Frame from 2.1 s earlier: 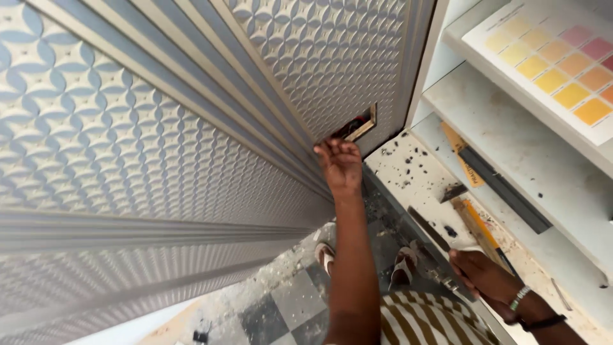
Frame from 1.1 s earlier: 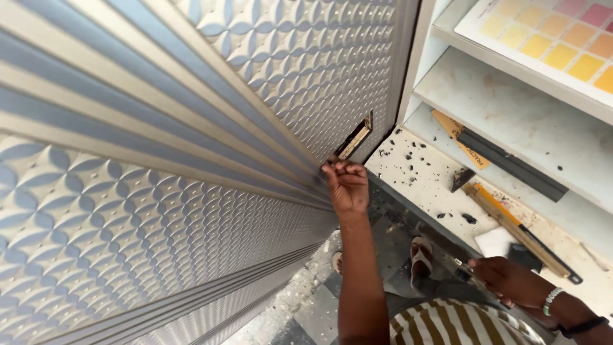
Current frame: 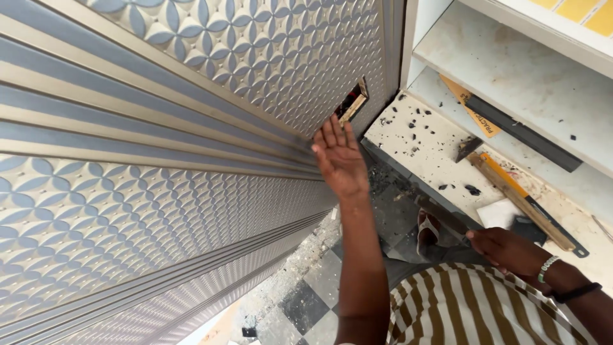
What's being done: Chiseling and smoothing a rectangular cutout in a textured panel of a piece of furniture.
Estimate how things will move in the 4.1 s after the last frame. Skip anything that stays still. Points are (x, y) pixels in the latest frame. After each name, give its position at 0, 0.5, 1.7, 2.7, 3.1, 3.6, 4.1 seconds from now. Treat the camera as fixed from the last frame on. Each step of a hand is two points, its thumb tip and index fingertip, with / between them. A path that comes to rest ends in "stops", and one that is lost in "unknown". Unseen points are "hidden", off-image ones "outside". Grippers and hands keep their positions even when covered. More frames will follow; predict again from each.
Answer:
flat metal chisel with wooden handle: (464, 229) (473, 232) (388, 174) (357, 159) (360, 156) (355, 154) (350, 164)
left hand: (318, 148)/(323, 125) (330, 118)/(342, 97) (384, 224)/(384, 226) (344, 194)/(358, 207) (347, 188)/(361, 204) (343, 186)/(356, 203) (337, 198)/(352, 213)
right hand: (468, 233)/(484, 254) (471, 237)/(481, 257) (389, 174)/(384, 169) (352, 163)/(353, 154) (354, 160)/(355, 151) (350, 156)/(350, 150) (345, 169)/(346, 165)

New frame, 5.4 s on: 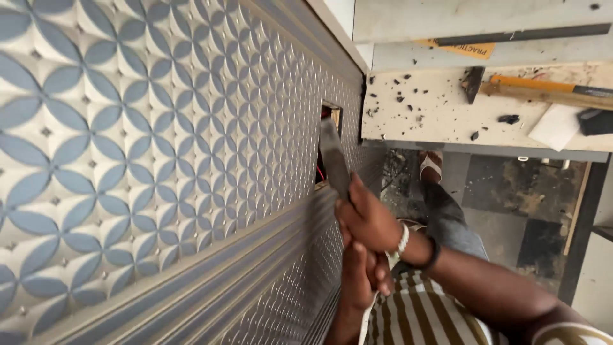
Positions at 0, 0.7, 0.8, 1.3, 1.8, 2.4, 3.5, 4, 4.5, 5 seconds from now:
flat metal chisel with wooden handle: (344, 192) (342, 186) (342, 189) (343, 184) (344, 178) (498, 176) outside outside (539, 132) (364, 247)
left hand: (351, 235)/(378, 237) (348, 233)/(375, 248) (348, 231)/(374, 244) (351, 227)/(374, 241) (348, 218)/(372, 226) (394, 158)/(373, 134) (396, 43)/(400, 46) (383, 125)/(376, 108) (414, 209)/(436, 209) (387, 295)/(399, 290)
right hand: (338, 199)/(340, 197) (337, 198)/(342, 201) (336, 198)/(341, 200) (340, 190)/(339, 188) (338, 182)/(338, 183) (491, 179)/(485, 160) outside outside (529, 143)/(503, 145) (363, 250)/(351, 241)

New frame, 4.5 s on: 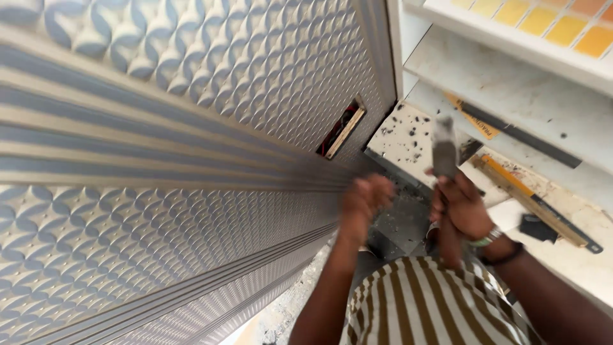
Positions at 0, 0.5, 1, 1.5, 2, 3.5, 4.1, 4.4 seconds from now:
flat metal chisel with wooden handle: (445, 180) (306, 204) (303, 195) (304, 193) (303, 193) (308, 192) (306, 190) (312, 180)
left hand: (353, 183)/(366, 192) (304, 241)/(313, 247) (293, 227)/(304, 232) (293, 223)/(304, 228) (293, 221)/(304, 233) (298, 219)/(307, 218) (299, 215)/(310, 222) (299, 212)/(308, 226)
right hand: (437, 183)/(425, 181) (305, 204)/(300, 196) (297, 194)/(294, 187) (298, 192)/(297, 186) (299, 191)/(298, 188) (305, 189)/(304, 188) (305, 189)/(305, 187) (306, 183)/(306, 186)

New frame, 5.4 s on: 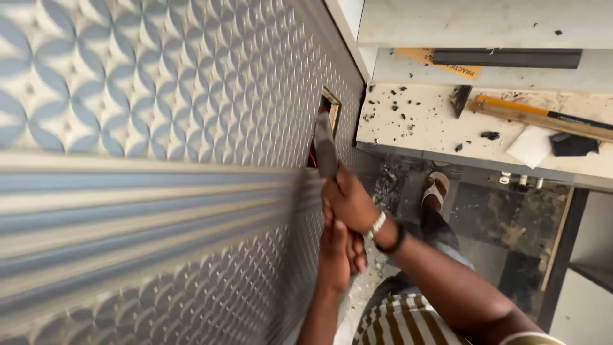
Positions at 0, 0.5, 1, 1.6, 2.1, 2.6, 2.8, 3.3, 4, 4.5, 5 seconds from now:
flat metal chisel with wooden handle: (329, 177) (328, 176) (331, 171) (336, 157) (340, 166) (341, 171) (338, 162) (338, 164) (420, 177) outside outside
left hand: (332, 213)/(352, 208) (333, 211)/(352, 216) (337, 210)/(355, 219) (338, 208)/(355, 219) (343, 205)/(361, 212) (344, 204)/(360, 218) (340, 203)/(356, 209) (340, 204)/(353, 209) (350, 191)/(348, 170) (293, 127)/(288, 112) (295, 200)/(297, 188)
right hand: (324, 176)/(324, 176) (324, 175)/(323, 173) (327, 175)/(329, 184) (331, 172)/(329, 174) (333, 168)/(331, 164) (334, 166)/(331, 165) (332, 166)/(329, 166) (330, 165)/(327, 161) (445, 171)/(417, 178) outside outside

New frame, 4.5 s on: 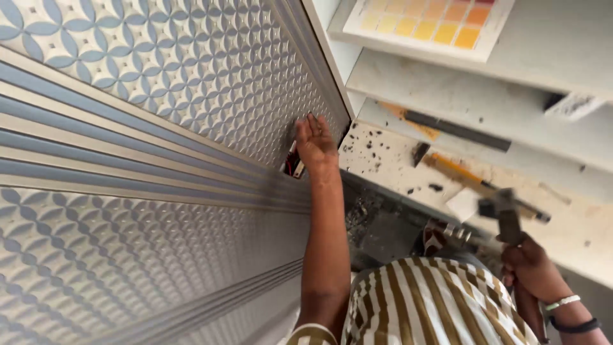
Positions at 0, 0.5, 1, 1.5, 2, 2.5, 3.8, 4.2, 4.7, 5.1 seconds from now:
flat metal chisel with wooden handle: (513, 244) (515, 199) (510, 200) (533, 200) (501, 161) (512, 175) (509, 220) (358, 183) (303, 184) (284, 169)
left hand: (301, 128)/(300, 119) (290, 169)/(293, 163) (295, 154)/(294, 144) (383, 131)/(366, 116) (366, 159)/(353, 147) (343, 171)/(323, 147) (304, 191)/(301, 177) (364, 241)/(363, 205) (305, 185)/(299, 177) (289, 183)/(280, 185)
right hand: (512, 251)/(503, 241) (511, 204)/(511, 204) (507, 205)/(510, 207) (527, 210)/(530, 211) (494, 172)/(495, 164) (522, 176)/(521, 177) (487, 227)/(491, 219) (357, 190)/(359, 191) (304, 198)/(302, 177) (272, 188)/(270, 178)

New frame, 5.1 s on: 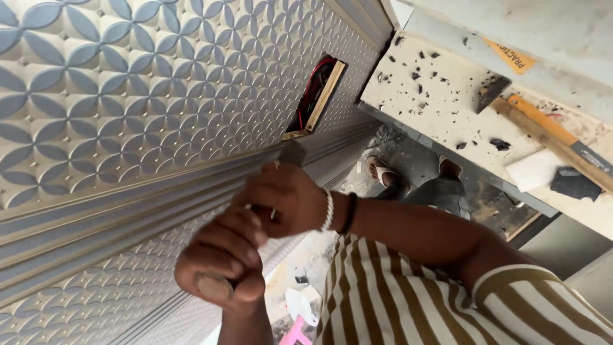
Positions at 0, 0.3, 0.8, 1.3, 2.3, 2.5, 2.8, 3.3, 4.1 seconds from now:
flat metal chisel with wooden handle: (263, 196) (258, 184) (267, 181) (267, 178) (270, 186) (274, 179) (274, 189) (272, 175) (272, 195)
left hand: (264, 299)/(247, 270) (249, 257)/(238, 240) (265, 227)/(258, 234) (253, 220)/(250, 221) (264, 217)/(264, 223) (268, 220)/(267, 226) (268, 220)/(266, 224) (266, 209)/(265, 215) (274, 197)/(272, 207)
right hand: (249, 221)/(241, 205) (237, 224)/(237, 192) (245, 219)/(242, 193) (248, 214)/(243, 183) (256, 215)/(254, 191) (258, 213)/(261, 195) (260, 210)/(255, 187) (259, 205)/(254, 183) (270, 212)/(265, 192)

